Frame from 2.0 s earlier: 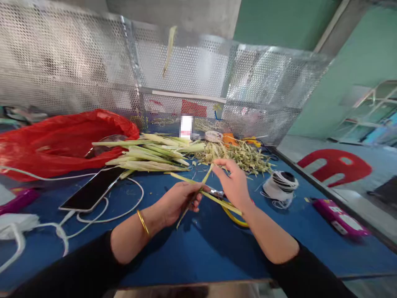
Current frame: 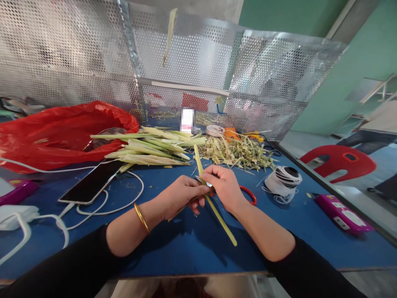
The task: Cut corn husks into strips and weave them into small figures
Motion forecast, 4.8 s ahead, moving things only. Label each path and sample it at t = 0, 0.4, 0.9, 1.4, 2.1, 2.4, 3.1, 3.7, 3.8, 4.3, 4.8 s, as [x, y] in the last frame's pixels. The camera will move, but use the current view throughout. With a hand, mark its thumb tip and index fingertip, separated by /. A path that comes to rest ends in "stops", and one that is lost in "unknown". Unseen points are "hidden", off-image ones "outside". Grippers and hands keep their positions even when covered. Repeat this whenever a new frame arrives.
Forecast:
woven corn husk strip figure: [205, 186] [200, 175] [195, 166] [192, 167] [193, 168] [192, 170] [201, 181] stops
left hand: [215, 189]/[210, 201] [204, 172]/[206, 177] [202, 172]/[204, 177] [199, 171]/[200, 167] [198, 172]/[199, 169] [200, 169]/[194, 177] [200, 182]/[202, 187] [204, 184]/[200, 189] [202, 176]/[201, 187] [207, 186]/[206, 193] [210, 188]/[201, 201]
right hand: [201, 176]/[204, 181] [221, 159]/[217, 160] [196, 180]/[196, 190] [195, 186]/[201, 197] [203, 177]/[203, 181] [203, 181]/[205, 193] [204, 170]/[202, 177] [204, 170]/[204, 177] [207, 167]/[205, 173] [208, 167]/[208, 175] [200, 179]/[202, 183]

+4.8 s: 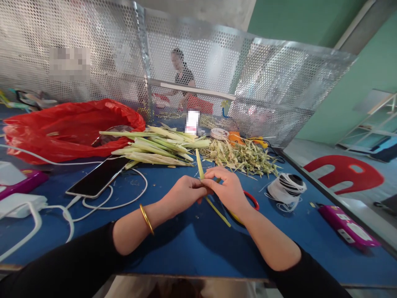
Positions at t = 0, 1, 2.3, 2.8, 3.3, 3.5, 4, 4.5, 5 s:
woven corn husk strip figure: [203, 184] [204, 183] [196, 171] [198, 171] [201, 174] [199, 173] [198, 173] [199, 175] [201, 176]
left hand: [213, 190]/[204, 202] [211, 180]/[212, 189] [202, 170]/[201, 172] [200, 172]/[202, 170] [203, 178]/[205, 177] [201, 179]/[202, 175] [197, 175]/[200, 168] [199, 176]/[201, 171] [200, 177]/[201, 176]
right hand: [203, 180]/[205, 184] [207, 174]/[209, 183] [205, 183]/[210, 192] [207, 175]/[204, 169] [204, 176]/[203, 180] [203, 177]/[200, 179] [208, 174]/[205, 175] [206, 176]/[211, 180] [207, 175]/[210, 179]

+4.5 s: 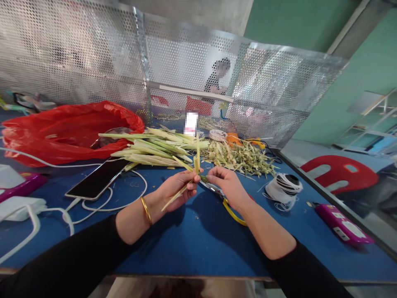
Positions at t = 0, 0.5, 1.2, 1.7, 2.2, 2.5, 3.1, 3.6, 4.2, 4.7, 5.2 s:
woven corn husk strip figure: [198, 175] [201, 177] [198, 175] [202, 180] [202, 180] [204, 180] [200, 188] [204, 193] [205, 199] [202, 175] [201, 173]
left hand: [198, 177]/[200, 172] [200, 178]/[200, 177] [199, 175]/[201, 175] [205, 181]/[208, 181] [200, 178]/[207, 180] [203, 179]/[209, 181] [204, 189]/[208, 190] [208, 187]/[210, 194] [214, 200]/[215, 206] [206, 177]/[209, 177] [205, 177]/[210, 174]
right hand: [205, 177]/[211, 180] [206, 176]/[210, 180] [213, 174]/[209, 166] [205, 180]/[202, 188] [202, 182]/[200, 187] [204, 181]/[198, 179] [204, 176]/[201, 181] [215, 167]/[224, 150] [202, 181]/[206, 189] [223, 163]/[220, 156] [195, 183]/[195, 193]

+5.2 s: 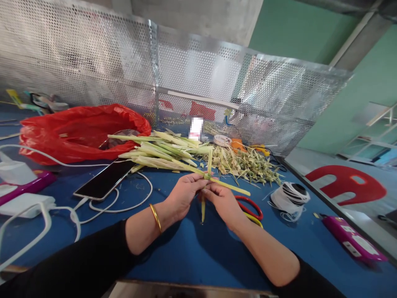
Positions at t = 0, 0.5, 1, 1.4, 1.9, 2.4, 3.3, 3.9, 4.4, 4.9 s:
woven corn husk strip figure: [207, 177] [203, 175] [199, 174] [208, 179] [218, 175] [212, 184] [210, 200] [200, 183] [202, 179] [201, 179]
left hand: [212, 182]/[216, 179] [208, 180]/[210, 175] [205, 176]/[204, 174] [212, 182]/[215, 184] [203, 174]/[206, 174] [216, 189]/[219, 183] [224, 214]/[219, 218] [207, 178]/[207, 185] [206, 186]/[210, 178] [210, 184]/[210, 180]
right hand: [201, 188]/[201, 198] [209, 179]/[208, 185] [212, 181]/[211, 181] [214, 178]/[213, 180] [225, 169]/[222, 174] [216, 177]/[216, 183] [204, 189]/[206, 193] [208, 192]/[204, 195] [212, 187]/[207, 190] [203, 195]/[196, 192]

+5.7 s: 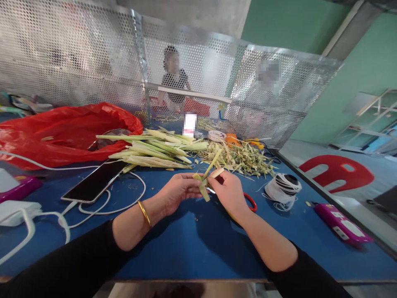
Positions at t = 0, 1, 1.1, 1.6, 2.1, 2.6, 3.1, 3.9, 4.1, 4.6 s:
left hand: [205, 185]/[208, 179] [202, 182]/[198, 179] [203, 185]/[201, 181] [207, 185]/[207, 185] [201, 178]/[201, 180] [203, 180]/[203, 182] [204, 180]/[203, 183] [202, 184]/[204, 187] [199, 186]/[202, 191] unknown
right hand: [210, 178]/[209, 181] [200, 188]/[198, 191] [202, 182]/[204, 186] [210, 176]/[216, 186] [211, 179]/[211, 176] [214, 171]/[210, 172] [211, 173]/[210, 181] [209, 181]/[210, 190] [208, 185]/[208, 185] [207, 186]/[209, 185]

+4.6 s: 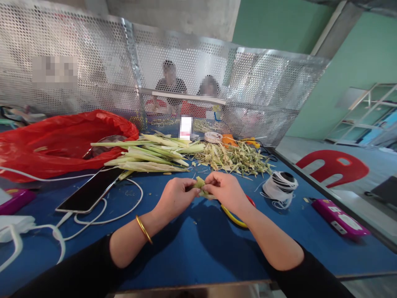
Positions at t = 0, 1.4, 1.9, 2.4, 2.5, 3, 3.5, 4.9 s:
woven corn husk strip figure: [200, 184] [209, 203] [198, 185] [193, 179] [190, 176] [194, 181] [195, 178] [191, 177]
right hand: [205, 188]/[206, 188] [204, 177]/[206, 185] [205, 175]/[206, 182] [205, 175]/[205, 179] [196, 184]/[197, 189] [191, 193]/[194, 200] [191, 195]/[196, 200] [204, 184]/[209, 192]

